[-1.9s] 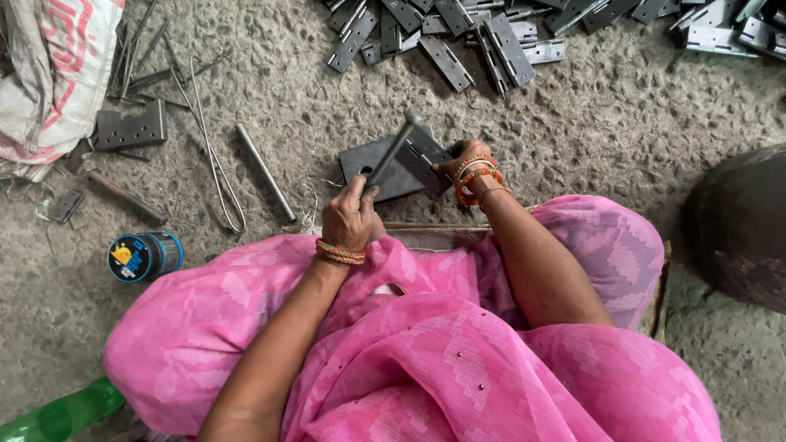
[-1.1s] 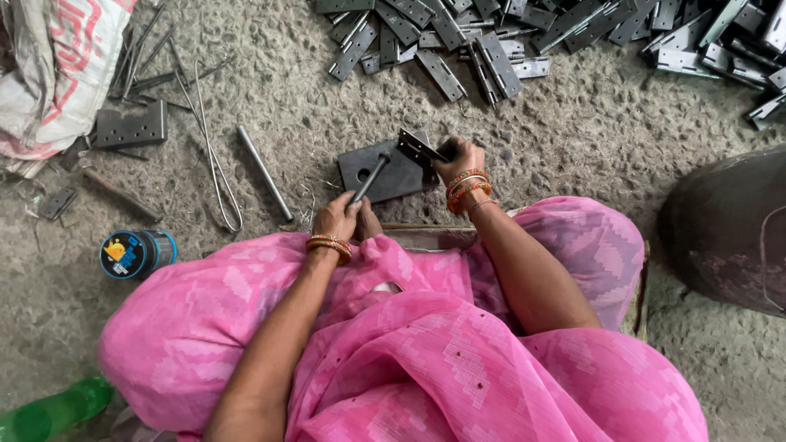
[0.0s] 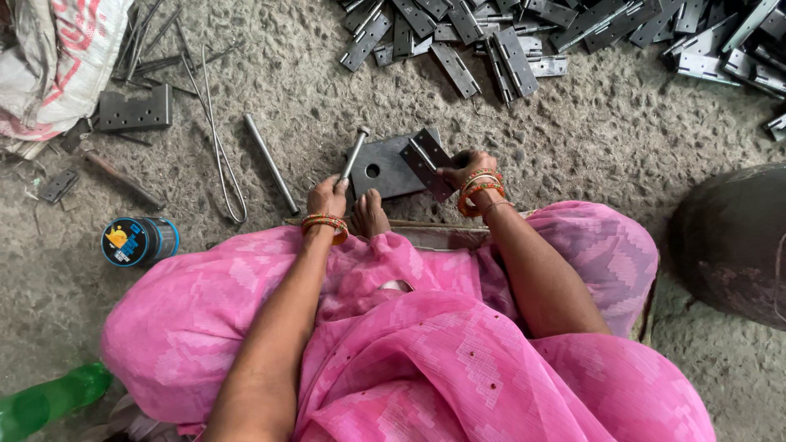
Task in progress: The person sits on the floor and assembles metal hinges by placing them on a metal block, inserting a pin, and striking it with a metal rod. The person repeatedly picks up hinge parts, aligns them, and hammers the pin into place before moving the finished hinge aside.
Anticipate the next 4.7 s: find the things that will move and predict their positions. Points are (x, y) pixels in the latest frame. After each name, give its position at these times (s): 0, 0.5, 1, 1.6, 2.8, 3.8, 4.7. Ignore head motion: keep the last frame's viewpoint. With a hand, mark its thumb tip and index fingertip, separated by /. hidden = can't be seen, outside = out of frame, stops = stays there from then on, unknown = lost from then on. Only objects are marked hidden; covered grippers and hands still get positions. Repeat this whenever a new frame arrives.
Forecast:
long steel bolt with head: (352, 157) (366, 130) (390, 174) (315, 155) (314, 168) stops
steel butt hinge: (430, 163) (425, 162) (433, 168) (476, 146) (493, 107) stops
steel butt hinge: (403, 34) (403, 34) (403, 34) (403, 34) (403, 33) (357, 120) (421, 153)
left hand: (350, 173)/(346, 168) (352, 167)/(346, 152) (369, 196)/(368, 185) (310, 178)/(308, 173) (410, 53)/(384, 41) (360, 157)/(344, 143) (404, 168)/(405, 170)
right hand: (431, 169)/(451, 158) (427, 169)/(451, 144) (435, 181)/(458, 172) (482, 147)/(499, 137) (453, 132)/(449, 125) (439, 143)/(437, 136) (419, 153)/(419, 144)

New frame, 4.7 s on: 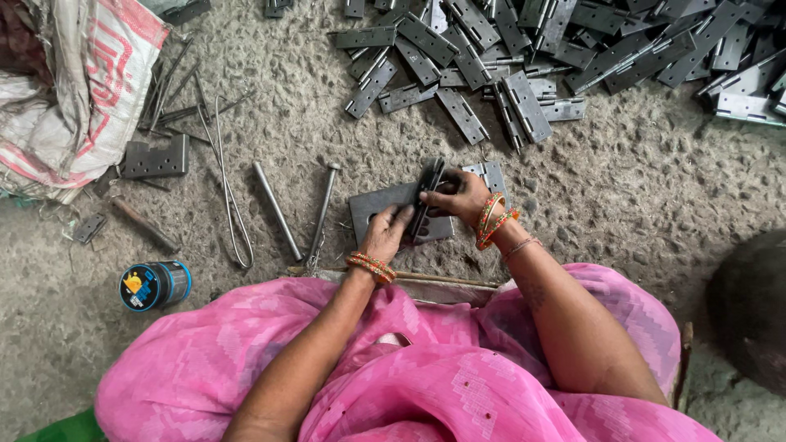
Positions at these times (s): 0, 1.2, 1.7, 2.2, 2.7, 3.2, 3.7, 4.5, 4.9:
steel butt hinge: (426, 200) (408, 211) (430, 210) (487, 196) stops
steel butt hinge: (462, 115) (462, 115) (462, 115) (462, 115) (462, 115) (472, 131) (416, 122) (399, 175) (406, 197)
left hand: (412, 211)/(415, 211) (386, 211)/(391, 186) (399, 208)/(396, 182) (381, 212)/(381, 200) (415, 176)/(418, 163) (462, 122)/(475, 106) (411, 141)/(401, 133) (380, 193)/(383, 171) (383, 214)/(384, 202)
right hand: (427, 197)/(428, 186) (431, 193)/(430, 174) (445, 197)/(446, 189) (495, 174)/(507, 160) (520, 142)/(514, 131) (515, 144)/(508, 135) (511, 145)/(504, 136) (488, 150)/(476, 145) (469, 157)/(463, 152)

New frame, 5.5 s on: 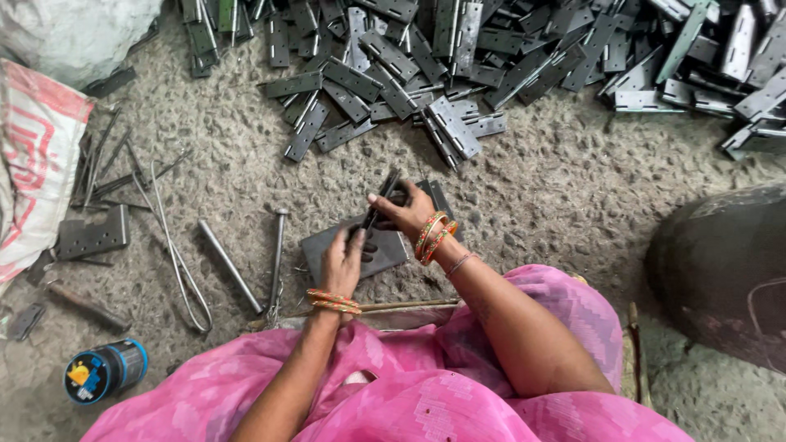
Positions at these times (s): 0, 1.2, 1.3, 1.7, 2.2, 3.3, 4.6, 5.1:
long steel bolt with head: (278, 259) (278, 259) (278, 259) (278, 259) (278, 259) (278, 259) (282, 242) outside
steel butt hinge: (378, 206) (360, 235) (355, 231) (325, 220) (355, 226) (358, 226) (375, 217) (371, 218)
left hand: (364, 232)/(362, 224) (350, 252)/(350, 256) (351, 246)/(354, 246) (337, 233)/(338, 235) (355, 238)/(363, 244) (361, 241)/(369, 250) (291, 257)/(280, 261) (153, 349)/(146, 317)
right hand: (373, 199)/(386, 192) (365, 232)/(365, 222) (370, 214)/(366, 205) (414, 160)/(407, 158) (455, 135)/(450, 130) (448, 147)/(444, 137) (374, 224)/(367, 210) (375, 226)/(366, 210)

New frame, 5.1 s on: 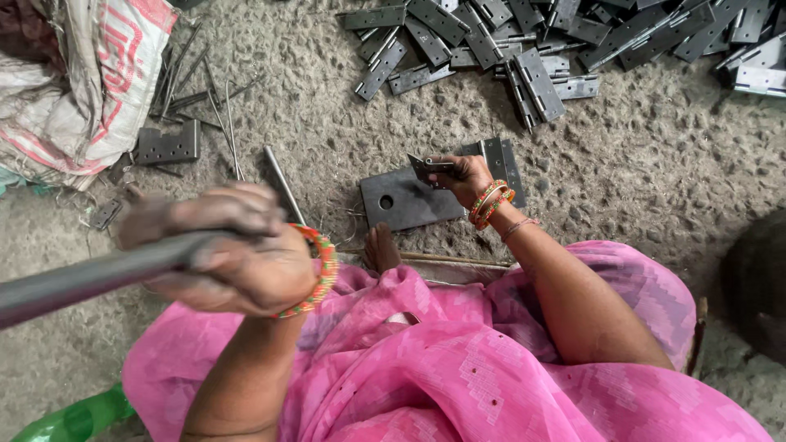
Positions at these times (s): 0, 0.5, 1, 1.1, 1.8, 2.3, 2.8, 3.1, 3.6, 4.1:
long steel bolt with head: (104, 273) (356, 90) (433, 155) (426, 152) (409, 184) (342, 169) (346, 159) hidden hidden hidden
steel butt hinge: (432, 169) (436, 170) (429, 169) (432, 166) (452, 176) (486, 160) (534, 139) stops
steel butt hinge: (419, 77) (419, 77) (419, 77) (419, 77) (419, 77) (419, 77) (419, 77) (419, 77) (418, 99) (378, 149)
left hand: (255, 236)/(247, 209) (361, 184)/(345, 152) (426, 196)/(419, 183) (422, 193)/(417, 184) (403, 203)/(401, 203) (331, 192)/(336, 188) (355, 173)/(353, 158) (403, 107)/(406, 85) (406, 129)/(396, 95) (369, 151)/(374, 157)
right hand: (432, 179)/(426, 162) (435, 178)/(431, 161) (452, 149)/(450, 139) (454, 143)/(454, 136) (475, 137)/(481, 137) (527, 114)/(546, 93) (546, 103)/(558, 86) (552, 109)/(560, 94) (527, 113)/(532, 99) (506, 112)/(506, 101)

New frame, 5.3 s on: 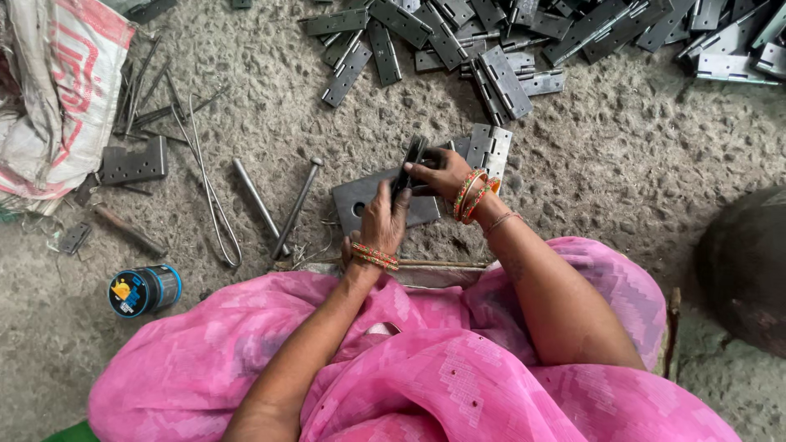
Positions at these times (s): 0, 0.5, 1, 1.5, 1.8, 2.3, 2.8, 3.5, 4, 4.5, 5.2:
long steel bolt with head: (297, 209) (297, 209) (297, 209) (297, 209) (297, 209) (297, 209) (297, 209) (297, 209) (297, 209) (297, 209) (306, 192)
steel butt hinge: (409, 169) (403, 186) (394, 191) (440, 180) (463, 173) stops
steel butt hinge: (346, 75) (346, 75) (346, 75) (346, 75) (346, 75) (354, 69) (349, 147) (371, 184) (420, 156) (422, 150) (389, 186)
left hand: (407, 192)/(395, 189) (398, 204)/(404, 197) (388, 204)/(387, 186) (433, 192)/(429, 181) (428, 164)/(421, 145) (349, 102)/(336, 71) (344, 149)/(353, 152) (371, 208)/(357, 201) (408, 191)/(403, 187) (416, 187)/(401, 162) (290, 216)/(287, 214)
right hand: (407, 168)/(408, 164) (420, 180)/(411, 170) (414, 201)/(395, 188) (449, 161)/(443, 138) (474, 149)/(477, 119) (467, 149)/(465, 128) (459, 150)/(454, 134) (444, 153)/(438, 143) (415, 152)/(413, 154) (430, 145)/(421, 162) (402, 187)/(398, 168)

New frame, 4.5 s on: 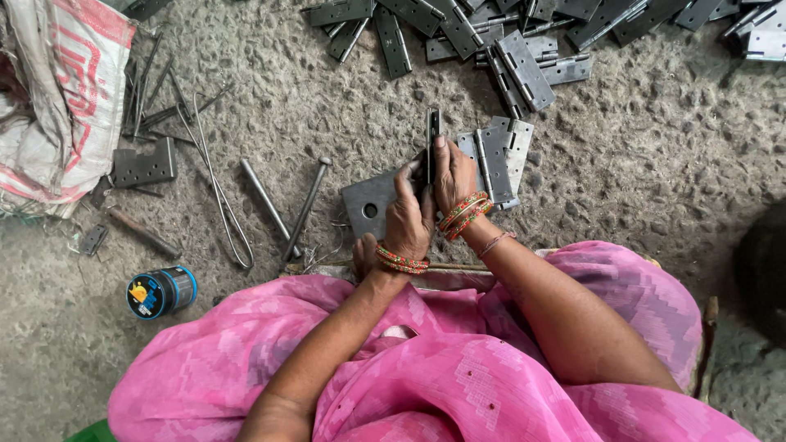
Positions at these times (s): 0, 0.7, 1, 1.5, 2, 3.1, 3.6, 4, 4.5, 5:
long steel bolt with head: (306, 209) (316, 190) (319, 183) (181, 128) (367, 175) (299, 150) (376, 193) (341, 188) (280, 152) (279, 161)
steel butt hinge: (434, 147) (395, 187) (394, 195) (381, 186) (389, 192) (410, 189) (423, 188) (404, 191) (382, 165) (398, 167)
left hand: (428, 187)/(412, 161) (300, 214)/(297, 212) (314, 203)/(314, 203) (243, 154)/(240, 151) (367, 193)/(361, 197) (321, 189)/(316, 183) (368, 211)/(367, 208) (351, 203)/(346, 204) (310, 205)/(295, 182) (313, 209)/(299, 188)
right hand: (443, 139)/(434, 157) (414, 184)/(409, 164) (429, 191)/(429, 182) (420, 182)/(421, 178) (425, 186)/(428, 181) (414, 204)/(442, 173) (437, 198)/(456, 183) (417, 161)/(416, 147) (379, 146)/(377, 137) (400, 144)/(401, 129)

